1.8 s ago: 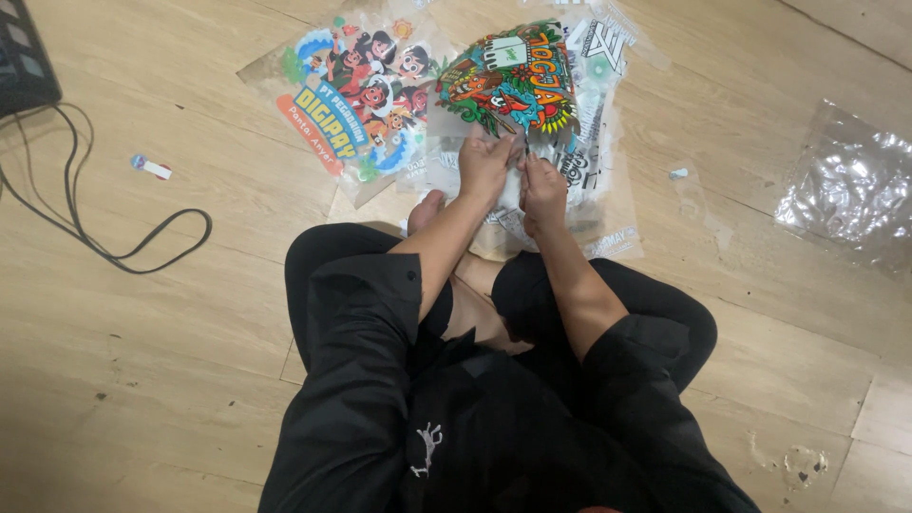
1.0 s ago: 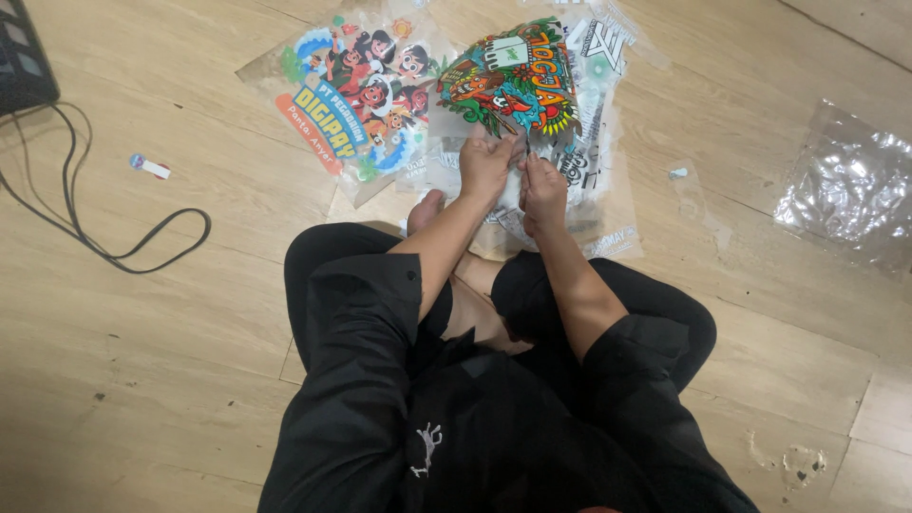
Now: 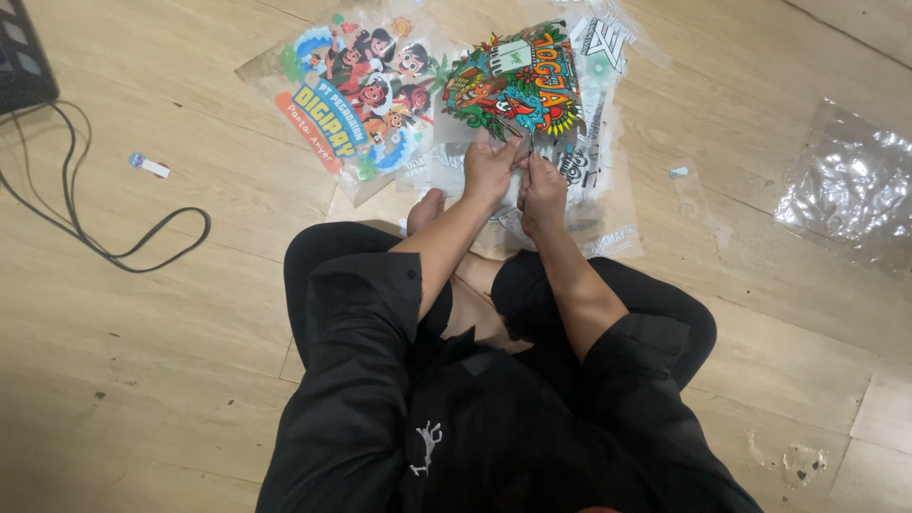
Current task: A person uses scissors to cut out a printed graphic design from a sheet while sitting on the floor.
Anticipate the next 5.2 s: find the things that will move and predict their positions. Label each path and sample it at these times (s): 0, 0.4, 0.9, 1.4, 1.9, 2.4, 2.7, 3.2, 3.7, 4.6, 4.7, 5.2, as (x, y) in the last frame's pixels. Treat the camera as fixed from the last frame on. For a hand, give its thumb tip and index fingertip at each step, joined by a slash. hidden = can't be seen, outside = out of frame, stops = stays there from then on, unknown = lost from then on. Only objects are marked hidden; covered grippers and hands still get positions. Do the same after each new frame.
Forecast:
colorful JOGJA printed film sheet: (514, 88) (518, 88) (519, 90) (519, 92) (521, 92) (528, 88) (530, 89) (533, 91) (536, 97) (542, 105) stops

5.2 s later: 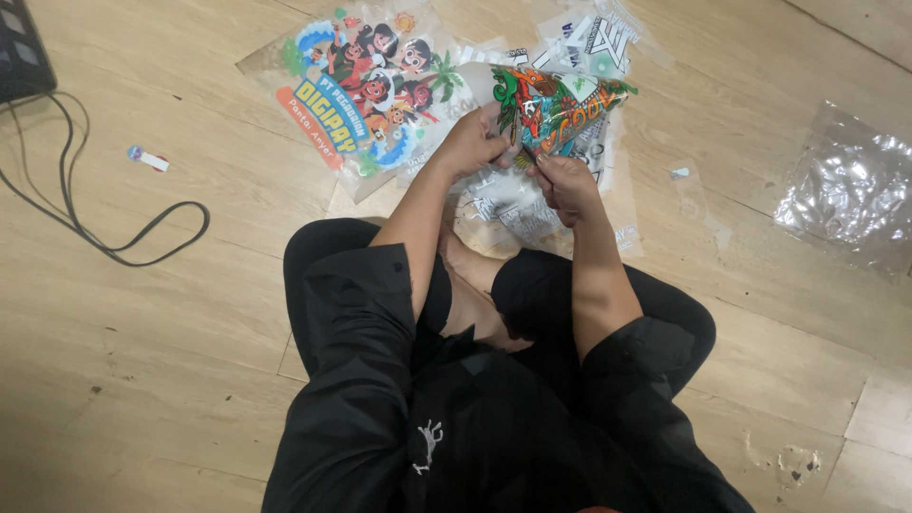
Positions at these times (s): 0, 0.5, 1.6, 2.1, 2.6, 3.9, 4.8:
left hand: (510, 140)/(521, 115) (514, 134)/(516, 119) (516, 132)/(505, 115) (520, 134)/(503, 116) (524, 131)/(518, 125) (514, 142)/(512, 116) (512, 147)/(515, 139)

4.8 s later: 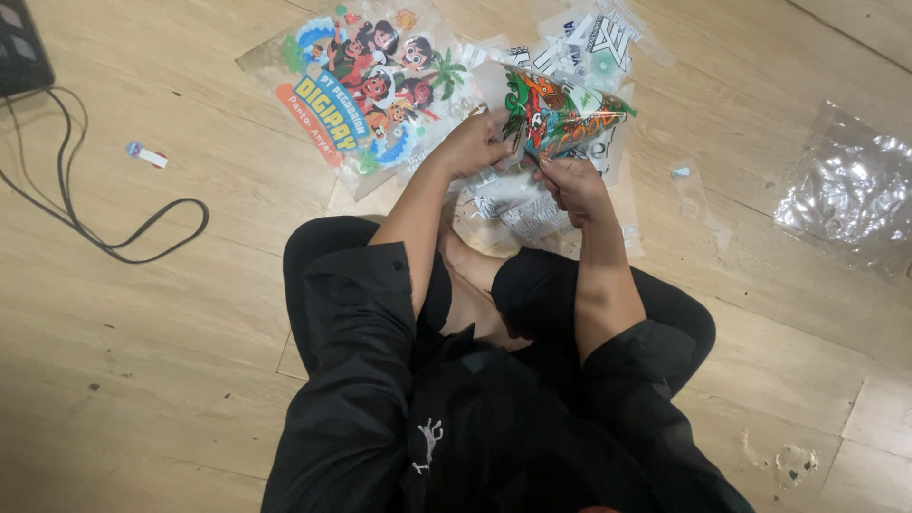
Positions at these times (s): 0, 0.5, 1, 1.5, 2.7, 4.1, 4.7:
colorful JOGJA printed film sheet: (553, 110) (552, 112) (546, 96) (548, 101) (541, 108) (530, 100) (530, 100)
left hand: (512, 147)/(516, 139) (513, 151)/(501, 158) (517, 139)/(521, 113) (515, 140)/(519, 122) (513, 128)/(510, 128) (532, 124)/(529, 136) (533, 124)/(528, 134)
right hand: (542, 156)/(542, 180) (540, 161)/(540, 180) (552, 148)/(539, 168) (549, 150)/(540, 170) (538, 155)/(535, 180) (543, 155)/(528, 167) (546, 154)/(531, 166)

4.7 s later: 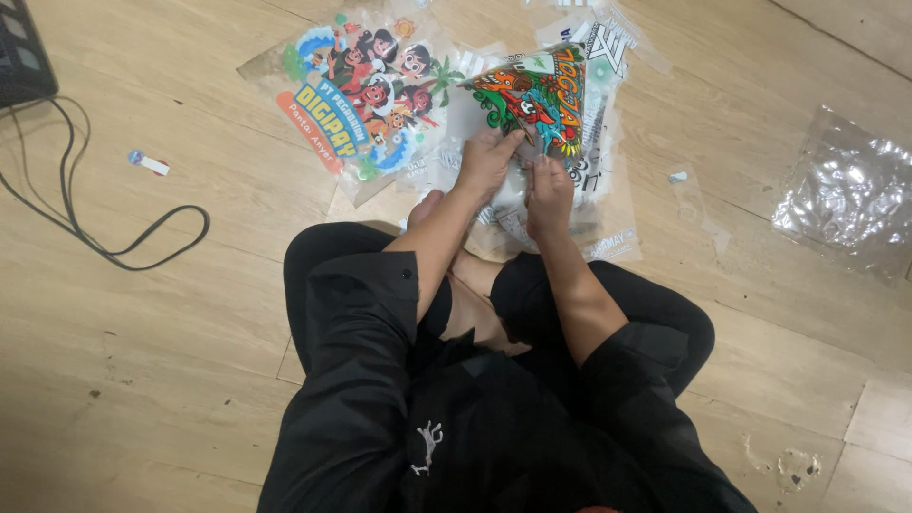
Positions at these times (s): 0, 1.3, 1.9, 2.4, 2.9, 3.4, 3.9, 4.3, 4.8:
colorful JOGJA printed film sheet: (527, 104) (533, 105) (541, 117) (541, 112) (539, 108) (536, 107) (538, 110) stops
right hand: (544, 157)/(529, 169) (551, 149)/(542, 182) (554, 154)/(545, 178) (551, 153)/(540, 177) (553, 154)/(538, 172) (551, 151)/(536, 170) (549, 152)/(538, 178) (545, 156)/(534, 183) (545, 160)/(530, 183)

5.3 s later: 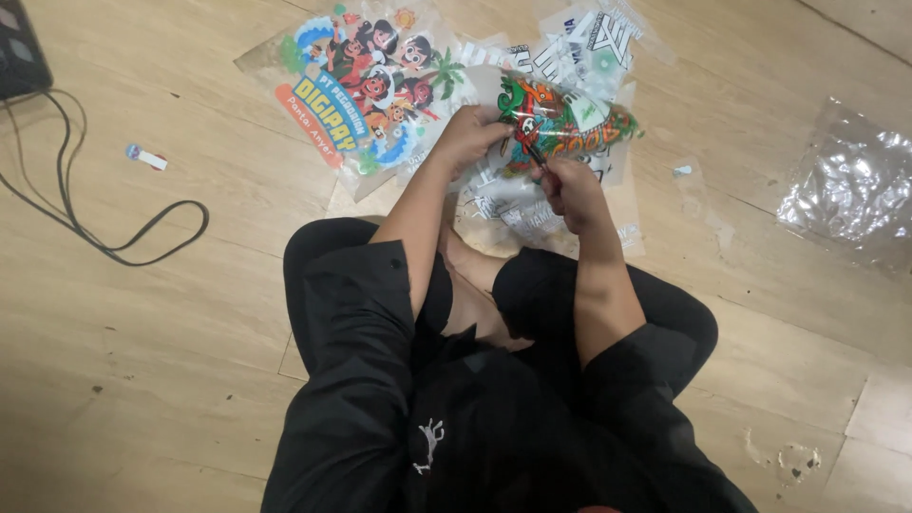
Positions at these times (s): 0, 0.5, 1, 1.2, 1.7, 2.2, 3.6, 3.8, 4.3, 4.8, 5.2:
colorful JOGJA printed film sheet: (553, 120) (549, 120) (548, 127) (548, 129) (548, 133) (548, 132) (552, 123) (551, 124) (546, 114) (550, 113) (542, 104)

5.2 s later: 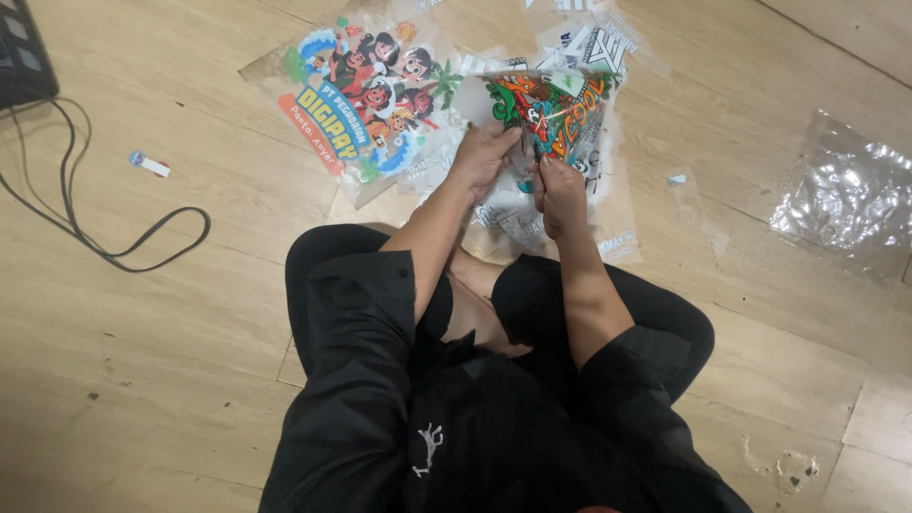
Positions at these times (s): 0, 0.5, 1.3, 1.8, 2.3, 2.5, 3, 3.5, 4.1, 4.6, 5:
left hand: (520, 129)/(523, 131) (527, 135)/(524, 120) (526, 135)/(528, 137) (526, 138)/(531, 136) (529, 140)/(532, 132) (531, 140)/(531, 127) (531, 140)/(531, 128) (526, 142)/(522, 127) (530, 151)/(517, 150) stops
right hand: (549, 158)/(534, 170) (551, 155)/(541, 176) (552, 158)/(540, 175) (550, 160)/(536, 181) (551, 159)/(539, 181) (552, 159)/(540, 184) (551, 163)/(538, 184) (554, 158)/(542, 173) (563, 162)/(553, 178) stops

